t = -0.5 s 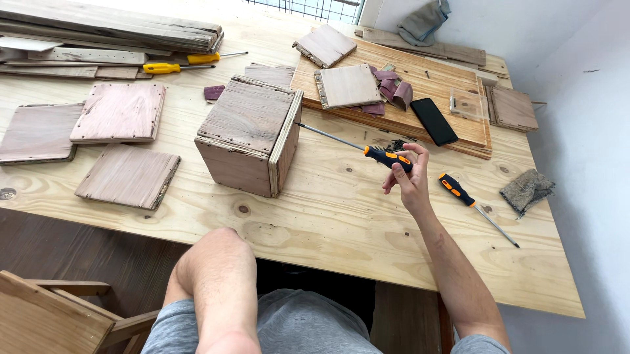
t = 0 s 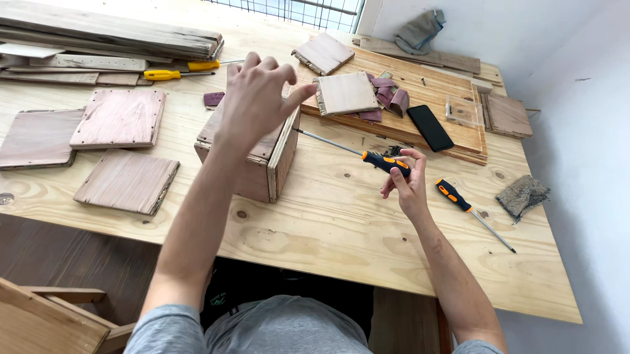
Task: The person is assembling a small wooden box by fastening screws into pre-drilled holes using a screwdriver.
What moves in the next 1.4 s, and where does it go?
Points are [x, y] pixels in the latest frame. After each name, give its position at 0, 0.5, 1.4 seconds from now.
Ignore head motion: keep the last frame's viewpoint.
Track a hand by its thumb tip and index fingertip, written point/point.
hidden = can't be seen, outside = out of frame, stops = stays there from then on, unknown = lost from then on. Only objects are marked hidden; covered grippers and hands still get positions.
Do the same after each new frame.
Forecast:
left hand: [318, 91]/[291, 86] [313, 124]/[288, 104] [312, 119]/[290, 107]
right hand: [394, 167]/[401, 155] [395, 174]/[409, 158] [391, 180]/[396, 165]

